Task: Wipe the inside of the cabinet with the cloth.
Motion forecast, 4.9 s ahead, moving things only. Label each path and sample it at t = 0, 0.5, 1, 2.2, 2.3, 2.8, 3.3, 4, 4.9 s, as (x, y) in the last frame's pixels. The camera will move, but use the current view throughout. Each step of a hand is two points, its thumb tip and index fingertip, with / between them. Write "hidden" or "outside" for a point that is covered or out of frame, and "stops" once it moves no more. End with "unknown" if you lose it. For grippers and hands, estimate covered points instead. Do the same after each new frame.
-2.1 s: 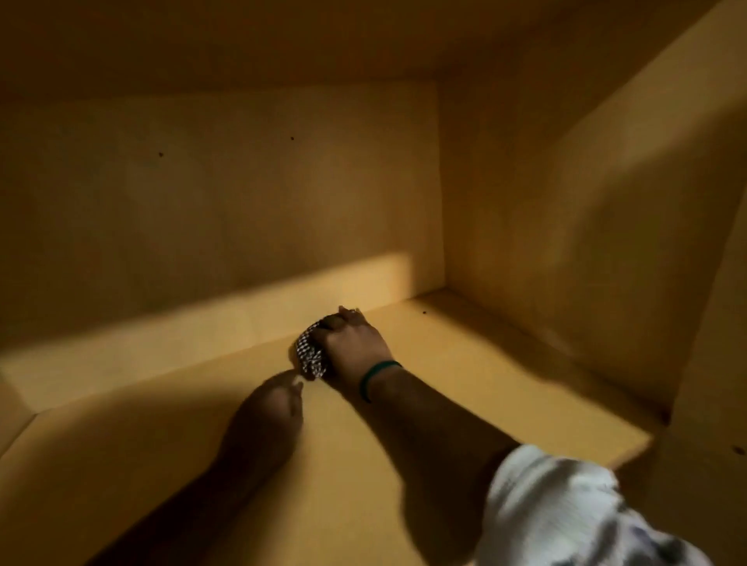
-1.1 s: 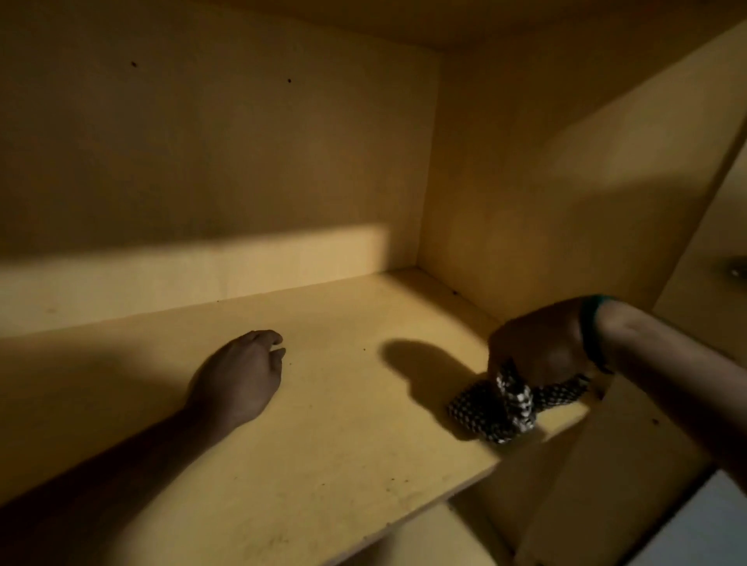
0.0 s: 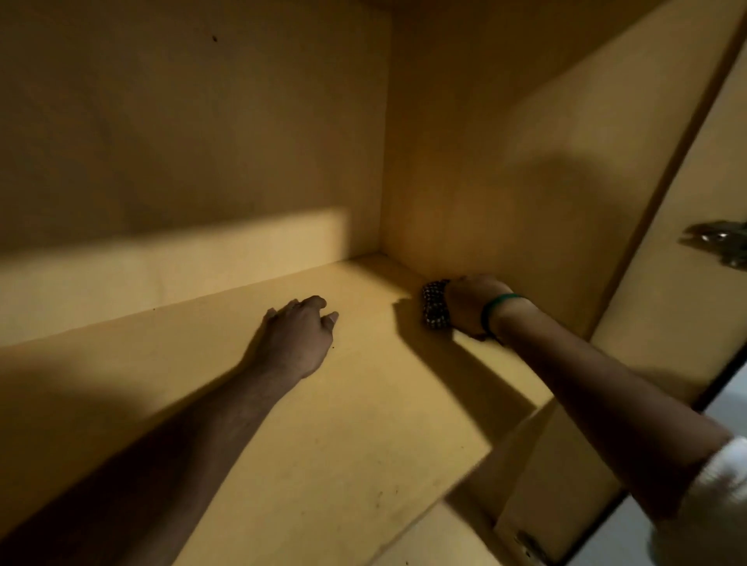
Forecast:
black-and-white checkered cloth: (438, 305) (413, 234) (370, 261) (412, 325) (360, 387) (411, 485) (258, 545) (262, 276) (97, 307)
left hand: (333, 311)/(323, 301) (338, 312)/(329, 305) (341, 308)/(331, 305) outside outside outside outside outside outside
right hand: (457, 318)/(457, 313) (426, 231)/(423, 232) (369, 268)/(374, 247) (382, 352)/(389, 334) (310, 450)/(298, 419) (423, 424)/(401, 419) outside (251, 284)/(285, 281) (56, 355)/(68, 354)

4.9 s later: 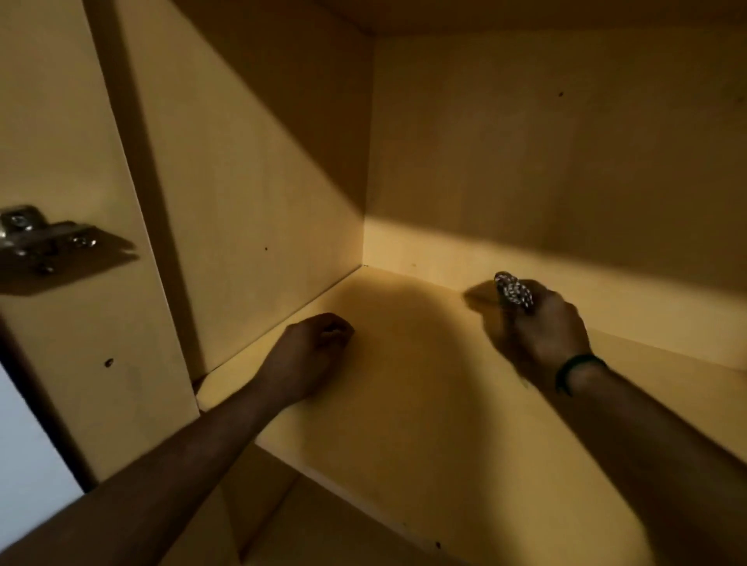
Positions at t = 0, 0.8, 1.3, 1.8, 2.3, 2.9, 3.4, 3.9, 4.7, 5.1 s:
black-and-white checkered cloth: (515, 292) (368, 267) (398, 517) (510, 321) (558, 460) (593, 400) outside outside outside outside
left hand: (344, 333)/(355, 326) (351, 329)/(356, 306) (335, 306)/(342, 321) (444, 369)/(445, 360) (442, 372)/(445, 370) (541, 430)/(539, 436) (533, 429)/(542, 416) (557, 480)/(571, 463) (613, 540)/(616, 489) outside
right hand: (481, 307)/(482, 310) (343, 274)/(345, 269) (413, 487)/(390, 490) (505, 347)/(499, 318) (529, 487)/(530, 449) (560, 441)/(581, 395) outside outside outside outside

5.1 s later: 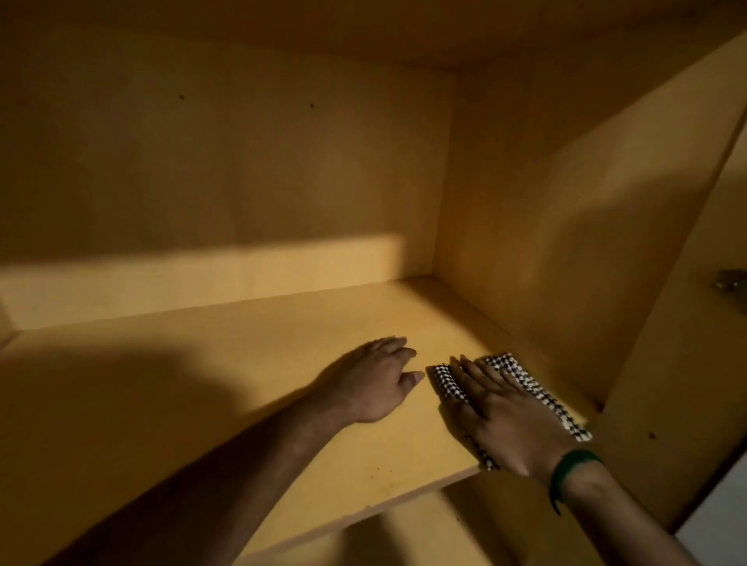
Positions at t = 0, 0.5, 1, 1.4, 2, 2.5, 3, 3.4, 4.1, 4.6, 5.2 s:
black-and-white checkered cloth: (509, 391) (450, 280) (462, 316) (474, 365) (382, 289) (392, 332) (367, 419) (317, 406) (261, 308) (265, 472) (145, 373)
left hand: (424, 370)/(416, 342) (428, 357)/(418, 323) (408, 342)/(405, 322) (364, 360)/(354, 337) (335, 358)/(332, 340) (327, 355)/(329, 342) (396, 418)/(355, 361) (344, 422)/(305, 377) (277, 314)/(250, 305) (287, 506)/(256, 428) (157, 382)/(145, 348)
right hand: (460, 401)/(453, 357) (411, 290)/(415, 280) (417, 330)/(425, 305) (420, 396)/(415, 351) (340, 302)/(350, 285) (340, 354)/(348, 325) (384, 320)/(363, 334) (335, 344)/(335, 343) (337, 337)/(335, 330) (285, 370)/(298, 377) (197, 366)/(211, 358)

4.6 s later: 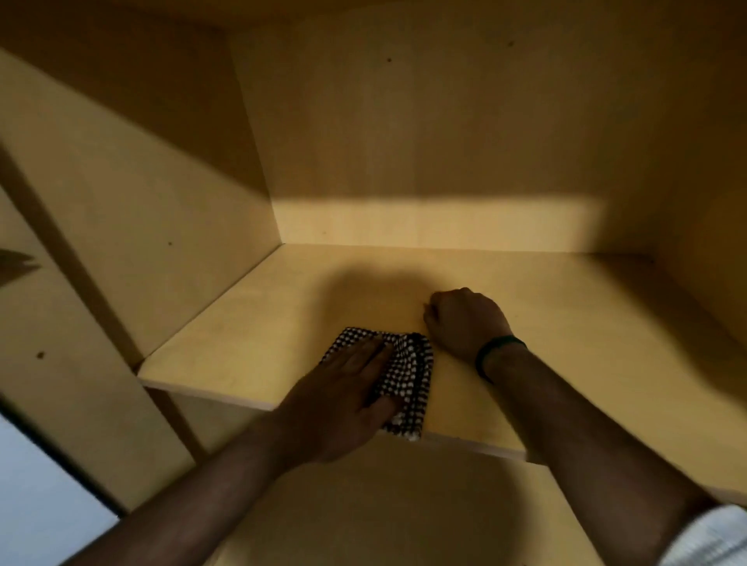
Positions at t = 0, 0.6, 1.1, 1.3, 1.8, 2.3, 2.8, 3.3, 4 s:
black-and-white checkered cloth: (388, 371) (337, 283) (320, 257) (286, 289) (239, 319) (305, 250) (304, 287) (325, 417) outside
left hand: (393, 398)/(392, 340) (343, 291)/(341, 267) (323, 262)/(324, 246) (286, 296)/(291, 274) (246, 331)/(249, 300) (306, 256)/(306, 242) (310, 289)/(316, 270) (348, 389)/(357, 376) outside/(423, 535)
right hand: (428, 306)/(440, 317) (367, 285)/(379, 284) (369, 282)/(378, 280) (370, 288)/(379, 296) (293, 292)/(311, 299) (299, 278)/(311, 292) (329, 255)/(331, 267) (311, 393)/(327, 349) outside/(449, 552)

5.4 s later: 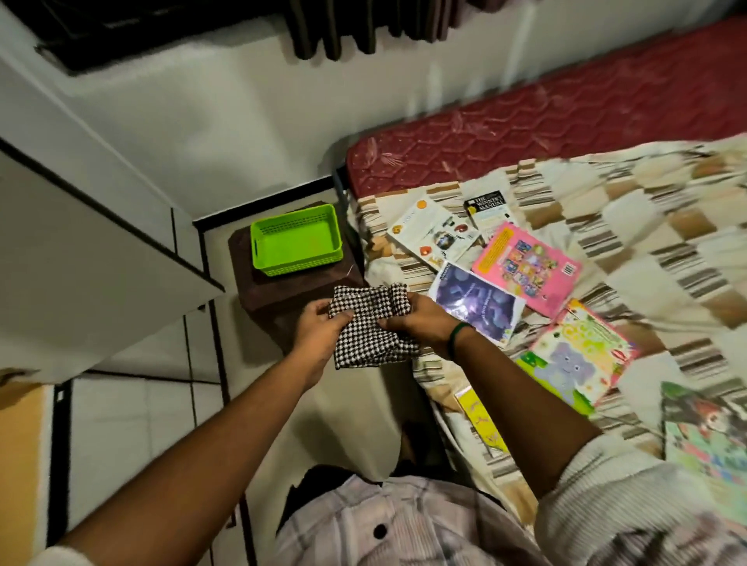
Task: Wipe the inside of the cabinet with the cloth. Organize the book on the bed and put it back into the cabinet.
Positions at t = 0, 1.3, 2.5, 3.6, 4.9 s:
black-and-white checkered cloth: (371, 326) (296, 243) (296, 243) (296, 243) hidden
pink Nursery English worksheets book: (528, 268) (528, 268) (528, 268) (528, 268) (584, 299)
purple booklet with white border: (475, 303) (475, 303) (477, 311) (474, 334) (482, 340)
left hand: (351, 315)/(342, 306) (315, 256)/(316, 253) (474, 306)/(479, 278) (475, 297)/(471, 283) (568, 299)/(580, 288)
right hand: (380, 328)/(381, 307) (339, 262)/(344, 264) (515, 402)/(543, 431) (511, 334)/(510, 336) (591, 327)/(587, 330)

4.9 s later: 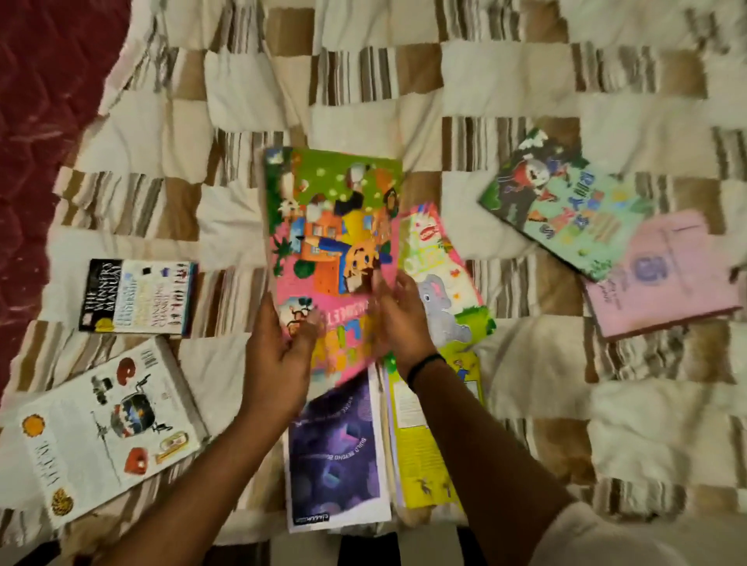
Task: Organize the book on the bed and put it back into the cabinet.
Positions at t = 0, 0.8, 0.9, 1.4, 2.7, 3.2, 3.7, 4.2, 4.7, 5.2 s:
pink Nursery English worksheets book: (333, 264) (461, 321) (458, 322) (462, 320) (332, 344) (321, 396) (295, 357) (285, 298) outside hidden
Copy Colour book with elephant cover: (438, 292) (438, 292) (438, 292) (438, 292) (459, 248) (411, 306) (371, 334) (332, 361) outside hidden
green Nursery Rhymes book: (565, 204) (566, 201) (558, 199) (573, 233) (546, 198) (546, 198) (546, 198) (546, 198) (546, 198) hidden
left hand: (320, 316)/(308, 286) (447, 350)/(430, 369) (443, 351)/(429, 367) (448, 350)/(434, 353) (304, 384)/(300, 375) (296, 361)/(299, 348) (295, 389)/(274, 407) (292, 360)/(266, 370) outside unknown
right hand: (381, 280)/(381, 277) (596, 257)/(592, 269) (589, 245)/(586, 257) (631, 270)/(630, 268) (499, 278)/(496, 262) (474, 319)/(463, 304) (427, 332)/(419, 316) (369, 342)/(393, 318) (225, 494)/(209, 458) unknown

